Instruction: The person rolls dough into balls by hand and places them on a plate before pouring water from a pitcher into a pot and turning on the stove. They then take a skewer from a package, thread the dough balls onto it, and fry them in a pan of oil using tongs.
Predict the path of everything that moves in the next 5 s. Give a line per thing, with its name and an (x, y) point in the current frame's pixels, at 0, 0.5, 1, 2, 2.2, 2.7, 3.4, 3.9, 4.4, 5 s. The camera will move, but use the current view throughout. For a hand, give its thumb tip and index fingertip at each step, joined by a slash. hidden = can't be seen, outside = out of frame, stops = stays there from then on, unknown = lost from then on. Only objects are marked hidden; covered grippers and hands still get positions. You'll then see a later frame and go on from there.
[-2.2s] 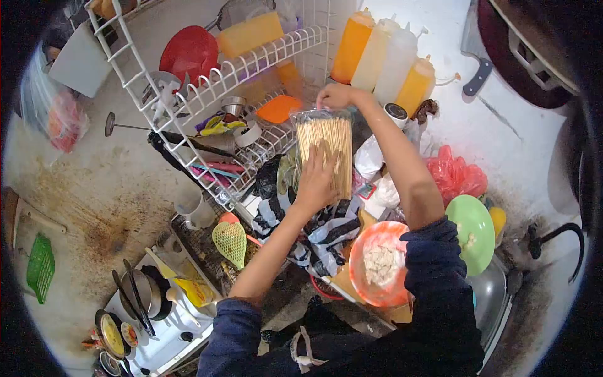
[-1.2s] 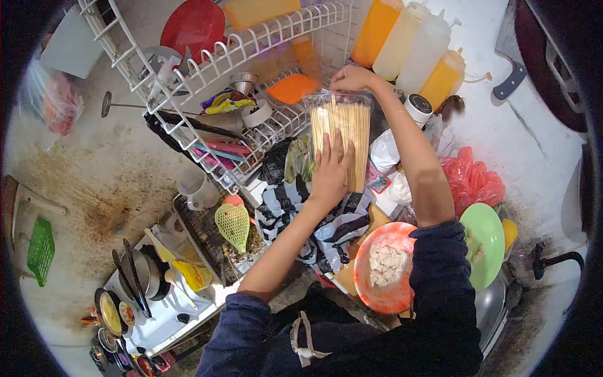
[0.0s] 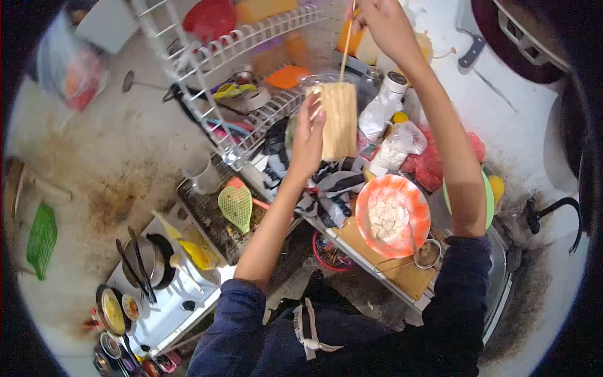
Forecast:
single bare bamboo skewer: (348, 41) (174, 270) (144, 339) (179, 287) (186, 283) (246, 274) (376, 206) (441, 162) (426, 140) (377, 138)
black-handled metal tongs: (138, 266) (138, 266) (142, 274) (249, 235) (258, 235) stops
green plate with dough balls: (474, 200) (474, 200) (474, 200) (474, 200) (474, 200) (474, 200) (474, 200) (468, 196) (473, 156) (439, 147)
translucent plastic pitcher: hidden hidden hidden hidden hidden (447, 220) (447, 220) (448, 227) (457, 207) (467, 203)
left hand: (330, 120)/(317, 97) (181, 336)/(190, 331) (151, 349)/(158, 349) (178, 297)/(187, 301) (185, 294)/(194, 298) (238, 287)/(247, 292) (421, 176)/(413, 186) (452, 184)/(443, 168) (445, 150)/(436, 138) (398, 147)/(385, 141)
right hand: outside (179, 294)/(179, 279) (147, 298)/(151, 299) (259, 253)/(266, 247) (265, 251)/(272, 245) (270, 299)/(272, 288) (496, 236)/(503, 226) (485, 233)/(484, 227) (475, 221)/(468, 229) (483, 222)/(477, 225)

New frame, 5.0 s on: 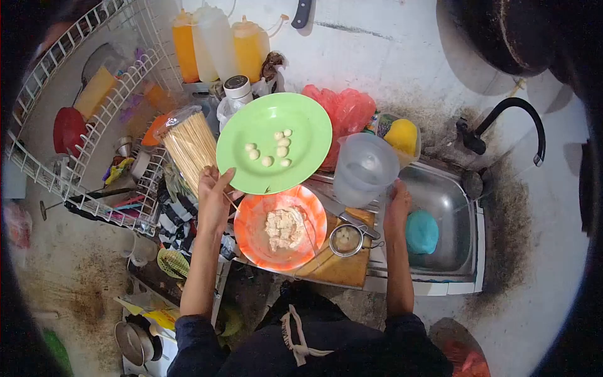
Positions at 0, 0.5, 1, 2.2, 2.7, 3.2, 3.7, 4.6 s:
single bare bamboo skewer: (204, 173) (146, 246) outside outside outside outside outside outside
green plate with dough balls: (274, 143) (195, 208) (160, 360) outside outside outside outside outside
translucent plastic pitcher: (366, 170) (355, 159) (202, 322) (137, 346) (136, 347) (134, 345) (134, 342) (140, 336)
left hand: (230, 169)/(217, 169) (167, 243)/(159, 242) outside outside outside outside outside outside
right hand: (397, 181)/(390, 188) (435, 158)/(422, 156) (254, 346)/(238, 306) (127, 353)/(131, 355) (123, 352)/(128, 355) (120, 352)/(124, 350) (122, 349)/(126, 349) (130, 340)/(139, 348)

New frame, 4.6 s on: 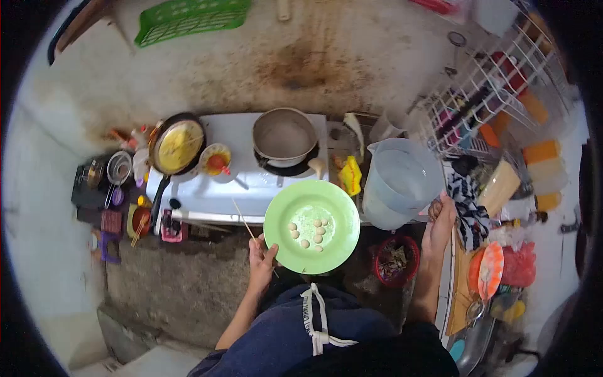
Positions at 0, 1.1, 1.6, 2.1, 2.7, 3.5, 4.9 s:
single bare bamboo skewer: (250, 231) (199, 220) (202, 218) (208, 213) (215, 218) (207, 215) (492, 234)
green plate with dough balls: (312, 227) (256, 213) (260, 212) (268, 212) (274, 216) (266, 213) (495, 252)
translucent plastic pitcher: (401, 183) (321, 156) (323, 159) (332, 154) (328, 155) (324, 155) (546, 311)
left hand: (274, 243)/(266, 234) (222, 229)/(215, 227) (225, 230)/(218, 226) (232, 228)/(225, 221) (238, 231)/(230, 226) (231, 227)/(225, 222) (495, 241)/(492, 237)
right hand: (443, 191)/(440, 205) (346, 146)/(339, 153) (348, 147)/(343, 154) (361, 150)/(354, 153) (346, 141)/(341, 147) (340, 139)/(338, 147) unknown

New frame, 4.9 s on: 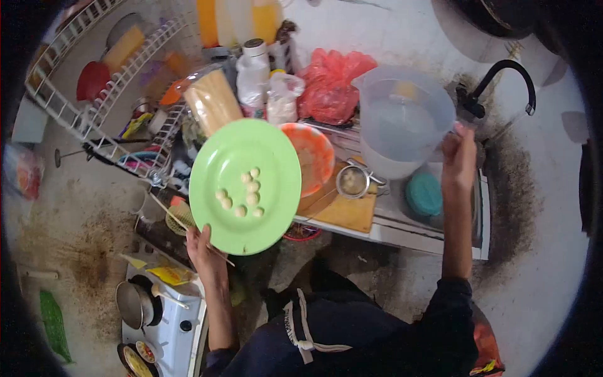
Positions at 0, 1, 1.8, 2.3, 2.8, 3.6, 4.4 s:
single bare bamboo skewer: (191, 231) (305, 94) (315, 121) (233, 259) (186, 372) (160, 363) (170, 375)
green plate with dough balls: (245, 187) (351, 101) (361, 110) stops
translucent plastic pitcher: (403, 121) (366, 135) (352, 143) (352, 143) hidden hidden hidden
left hand: (204, 223)/(200, 222) (330, 97)/(320, 98) (333, 110)/(324, 111) (255, 264)/(249, 270) (195, 366)/(195, 368) (170, 361)/(172, 365) (180, 372)/(179, 373)
right hand: (456, 113)/(453, 125) (392, 124)/(392, 131) (408, 135)/(405, 132) (249, 265)/(252, 255) (192, 315)/(195, 315) (188, 316)/(189, 319) (188, 315)/(191, 319)

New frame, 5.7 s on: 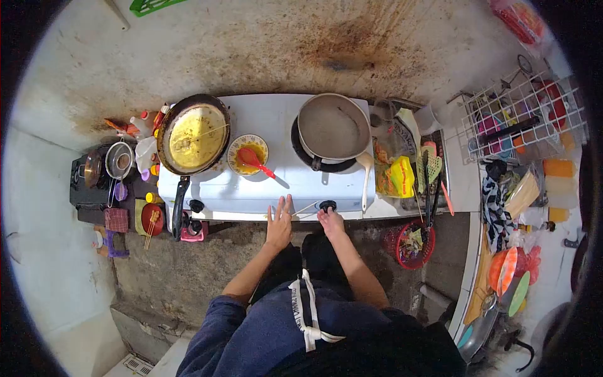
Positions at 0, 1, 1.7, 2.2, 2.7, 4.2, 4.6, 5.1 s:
single bare bamboo skewer: (297, 212) (282, 232) (288, 237) (285, 233) (310, 236) (267, 240) (266, 240) (272, 248)
cream plastic ladle: (366, 177) (366, 177) (366, 177) (365, 179) (431, 206) (408, 197) stops
left hand: (287, 223)/(287, 215) (294, 253)/(280, 251) (295, 257)/(280, 257) (295, 256)/(278, 255) (310, 255)/(298, 255) (281, 252)/(275, 256) (279, 254)/(273, 258) (271, 258)/(281, 262)
right hand: (329, 206)/(325, 209) (331, 206)/(326, 209) (337, 206)/(328, 211) (366, 203)/(361, 202) (412, 233)/(409, 226) (329, 208)/(325, 211) stops

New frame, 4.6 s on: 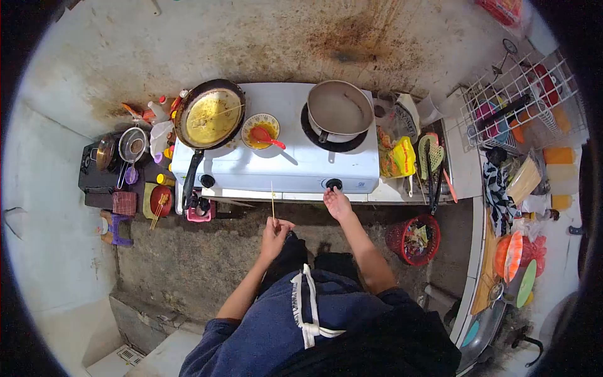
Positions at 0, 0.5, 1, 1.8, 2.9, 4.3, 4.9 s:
single bare bamboo skewer: (273, 208) (279, 214) (291, 216) (384, 207) (146, 203) (186, 181) (187, 178)
black-handled metal tongs: (435, 186) (435, 186) (435, 186) (436, 174) (212, 118) (205, 119) (220, 148)
skewer threaded with dough balls: (219, 114) (219, 114) (219, 114) (219, 114) (207, 119) (210, 126) (201, 125)
left hand: (285, 224)/(279, 227) (277, 223)/(287, 230) (292, 224)/(299, 233) (378, 219)/(376, 228) (147, 213)/(156, 215) (197, 184)/(191, 187) (205, 184)/(194, 189)
right hand: (334, 186)/(331, 189) (335, 186)/(330, 188) (328, 210)/(323, 210) (427, 200)/(445, 190) (231, 129)/(230, 105) (220, 131)/(217, 107) (220, 186)/(233, 179)

